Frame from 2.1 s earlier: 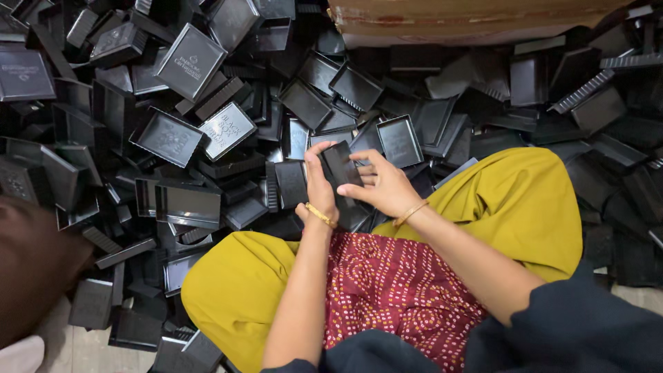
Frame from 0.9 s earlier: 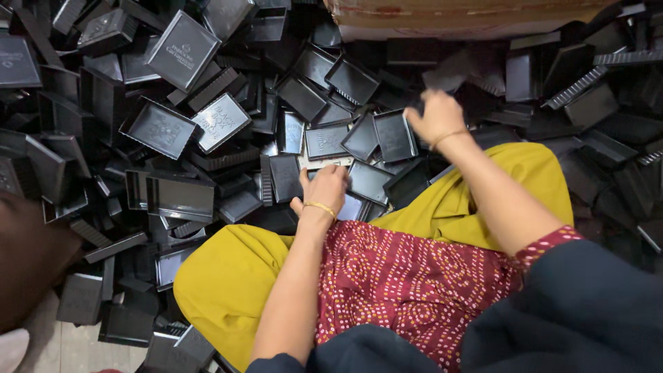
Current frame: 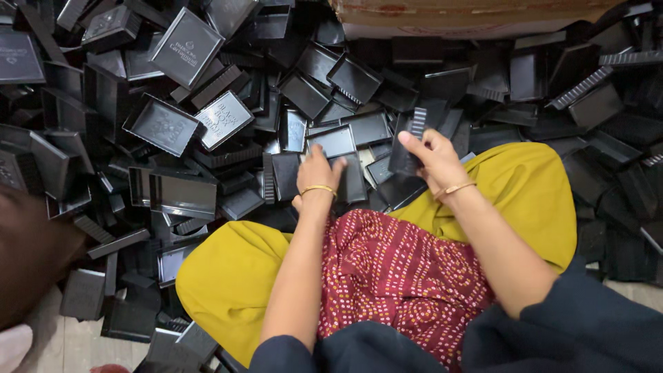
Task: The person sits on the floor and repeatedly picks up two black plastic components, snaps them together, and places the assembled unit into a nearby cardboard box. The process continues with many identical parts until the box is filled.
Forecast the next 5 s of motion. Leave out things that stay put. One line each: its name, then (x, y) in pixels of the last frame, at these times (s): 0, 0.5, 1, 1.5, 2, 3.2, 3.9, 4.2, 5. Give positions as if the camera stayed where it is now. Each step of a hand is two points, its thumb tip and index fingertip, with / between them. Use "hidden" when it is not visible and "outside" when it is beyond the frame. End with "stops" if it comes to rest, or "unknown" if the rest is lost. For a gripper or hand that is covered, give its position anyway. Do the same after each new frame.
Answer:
black ribbed plastic lid: (408, 143) (339, 165) (341, 166) (342, 167) (344, 181) hidden hidden hidden hidden
black plastic tray: (350, 178) (324, 173) (331, 174) (332, 174) (339, 186) hidden hidden hidden hidden
black plastic tray: (286, 175) (286, 175) (286, 175) (286, 175) (286, 175) (313, 180) (332, 169) (336, 163) (333, 177)
black ribbed plastic lid: hidden hidden hidden hidden hidden (374, 131) (349, 164) (361, 153) (342, 175)
left hand: (341, 162)/(319, 150) (317, 145)/(321, 133) (299, 142)/(329, 133) (301, 144)/(330, 132) (306, 140)/(317, 158) (313, 180)/(302, 155) (318, 146)/(325, 133) (336, 151)/(325, 131) (315, 149)/(335, 137)
right hand: (403, 141)/(415, 149) (347, 183)/(356, 162) (346, 189)/(349, 151) (344, 192)/(347, 153) (349, 195)/(352, 177) (403, 142)/(392, 118) (354, 172)/(353, 139) (351, 176)/(373, 132) (345, 192)/(342, 158)

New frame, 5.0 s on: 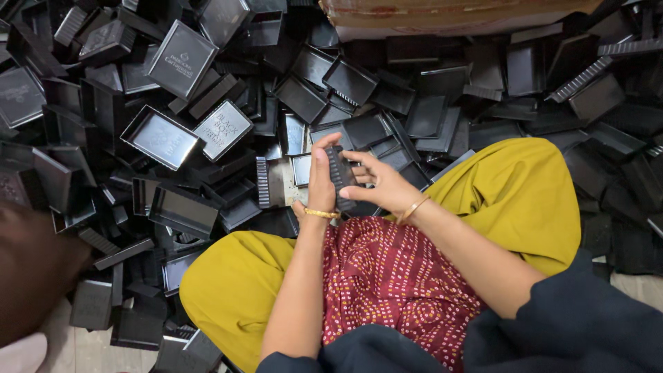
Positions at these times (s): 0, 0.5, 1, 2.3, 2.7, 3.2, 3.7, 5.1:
black ribbed plastic lid: (343, 176) (334, 160) hidden hidden hidden hidden hidden hidden
black plastic tray: (293, 133) (293, 133) (296, 127) (332, 166) (333, 168) (337, 177) (332, 154) hidden
black ribbed plastic lid: hidden hidden hidden (378, 145) (383, 132) (345, 173) (337, 149) hidden
left hand: (315, 150)/(335, 138) (295, 139)/(300, 154) (317, 136)/(311, 137) (298, 145)/(320, 136) (299, 144)/(324, 137) (314, 145)/(334, 142) (290, 148)/(302, 146) (329, 142)/(335, 113)
right hand: (347, 193)/(343, 159) (344, 166)/(361, 154) (341, 175)/(342, 159) (383, 167)/(386, 146) (374, 159)/(386, 126) (348, 180)/(347, 163) (354, 163)/(373, 140) (358, 175)/(370, 145)

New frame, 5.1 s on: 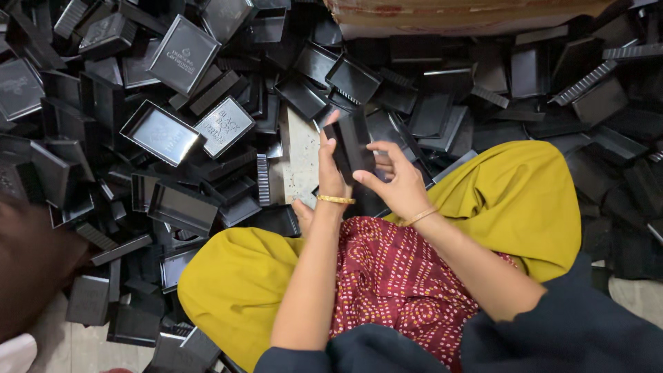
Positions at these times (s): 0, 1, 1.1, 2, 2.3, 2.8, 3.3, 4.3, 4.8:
black plastic tray: (340, 150) (368, 68) hidden hidden hidden hidden hidden hidden hidden
black plastic lid: (357, 145) (373, 55) hidden hidden hidden hidden hidden hidden hidden
black plastic tray: hidden hidden hidden (334, 175) (341, 171) (340, 178) (340, 194) hidden hidden
black plastic lid: hidden hidden hidden hidden (418, 133) (362, 161) (347, 194) hidden hidden
black plastic tray: hidden hidden hidden hidden hidden hidden hidden (314, 145) (316, 175)
left hand: (329, 140)/(336, 112) (293, 106)/(289, 112) (270, 117)/(242, 93) (321, 157)/(323, 136) (319, 153)/(338, 144) (308, 157)/(335, 147) (327, 151)/(339, 158) (319, 160)/(289, 132) (283, 159)/(300, 139)
right hand: (358, 175)/(371, 145) (397, 72)/(421, 75) (481, 8)/(473, 12) (417, 117)/(435, 104) (428, 122)/(434, 104) (354, 193)/(365, 142) (355, 195)/(349, 191) (351, 148)/(355, 140) (382, 156)/(392, 126)

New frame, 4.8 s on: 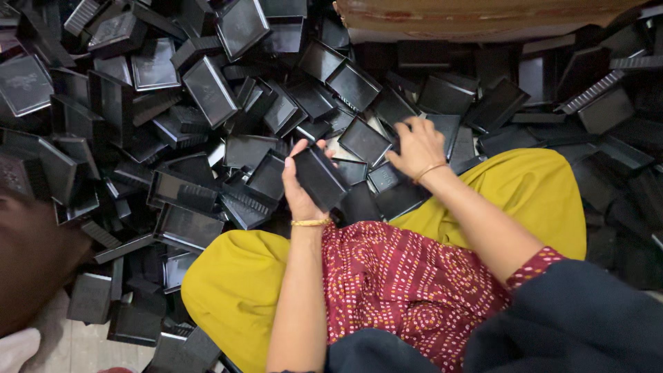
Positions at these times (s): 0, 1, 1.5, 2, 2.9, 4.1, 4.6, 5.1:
black plastic tray: (319, 177) (349, 187) (347, 198) (342, 202) hidden hidden hidden hidden
black ribbed plastic lid: hidden (373, 178) (356, 197) (346, 195) hidden hidden hidden hidden
black plastic tray: hidden hidden hidden hidden (333, 177) (346, 184) (355, 186) hidden
black ribbed plastic lid: hidden hidden hidden hidden (367, 148) (356, 179) (360, 180) hidden
left hand: (286, 161)/(304, 141) (319, 159)/(353, 149) (328, 160)/(356, 161) (306, 163)/(323, 177) (328, 178)/(314, 150) (321, 156)/(339, 143) (335, 154)/(330, 166) (277, 114)/(261, 82)
right hand: (385, 159)/(396, 130) (355, 188)/(374, 157) (351, 204)/(350, 195) (353, 223)/(364, 205) (382, 149)/(382, 135) (361, 196)/(360, 158) (365, 192)/(364, 187) (523, 28)/(495, 35)

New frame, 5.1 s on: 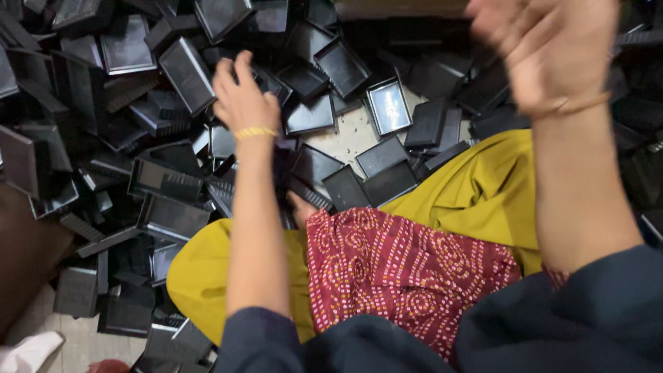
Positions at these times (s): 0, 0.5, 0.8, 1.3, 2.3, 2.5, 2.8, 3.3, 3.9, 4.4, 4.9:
black plastic tray: hidden hidden (311, 171) (316, 168) (350, 181) (350, 176) (335, 165) (346, 197) hidden hidden hidden
black ribbed plastic lid: hidden hidden hidden (341, 129) (365, 166) (377, 157) (352, 156) (351, 191) hidden hidden hidden
black plastic tray: hidden hidden hidden hidden hidden hidden hidden hidden (320, 155) (303, 169) (325, 173)
black ribbed plastic lid: hidden hidden hidden hidden hidden hidden hidden hidden hidden (359, 121) (338, 166)
left hand: (265, 98)/(247, 64) (304, 131)/(307, 106) (289, 153)/(290, 145) (292, 163)/(294, 124) (332, 149)/(345, 135) (318, 140)/(348, 130) (307, 138)/(334, 126) (306, 146)/(328, 159) (332, 153)/(307, 131) (278, 149)/(287, 136) (294, 144)/(322, 128)
right hand: (519, 3)/(490, 11) (371, 130)/(370, 113) (369, 145)/(348, 111) (368, 154)/(350, 118) (361, 175)/(366, 155) (377, 171)/(371, 151) (356, 183)/(365, 139) (367, 186)/(349, 183) (415, 42)/(414, 32) (368, 149)/(366, 120) (344, 186)/(347, 149)

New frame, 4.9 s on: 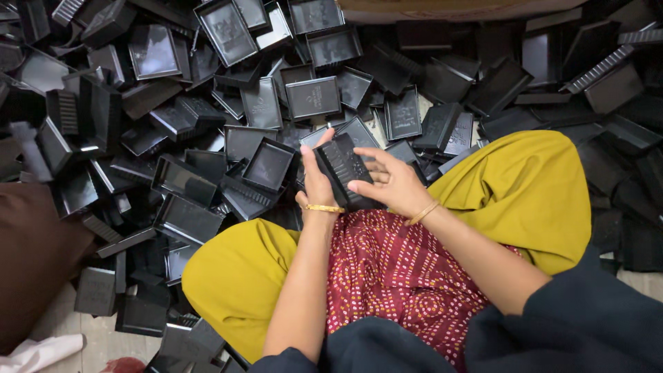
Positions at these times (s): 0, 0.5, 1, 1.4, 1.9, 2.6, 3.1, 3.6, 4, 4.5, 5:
black plastic tray: (334, 176) (342, 187) hidden hidden hidden hidden hidden hidden hidden hidden hidden
black plastic tray: hidden (322, 144) (321, 144) (317, 165) (335, 170) (354, 74) hidden hidden hidden hidden hidden
black embossed plastic lid: (357, 135) (357, 135) (357, 135) (354, 135) (345, 166) (358, 63) hidden hidden hidden hidden hidden
black ribbed plastic lid: (403, 113) (403, 113) (403, 113) (403, 113) (403, 113) (403, 113) (397, 123) (379, 143) (385, 149) (372, 171) (366, 170)
left hand: (303, 147)/(331, 132) (309, 146)/(315, 159) (344, 143)/(314, 125) (297, 139)/(304, 130) (306, 141)/(329, 132) (307, 120)/(312, 119) (346, 150)/(338, 106) (335, 139)/(357, 131) (326, 136)/(361, 129) (339, 137)/(361, 126) (338, 135)/(339, 150)
right hand: (353, 189)/(356, 152) (357, 192)/(356, 186) (392, 85)/(388, 76) (352, 162)/(359, 114) (345, 187)/(346, 157) (390, 100)/(395, 99) (404, 124)/(410, 98) (368, 170)/(377, 147) (385, 162)/(390, 134) (371, 188)/(379, 145) (374, 185)/(371, 176)

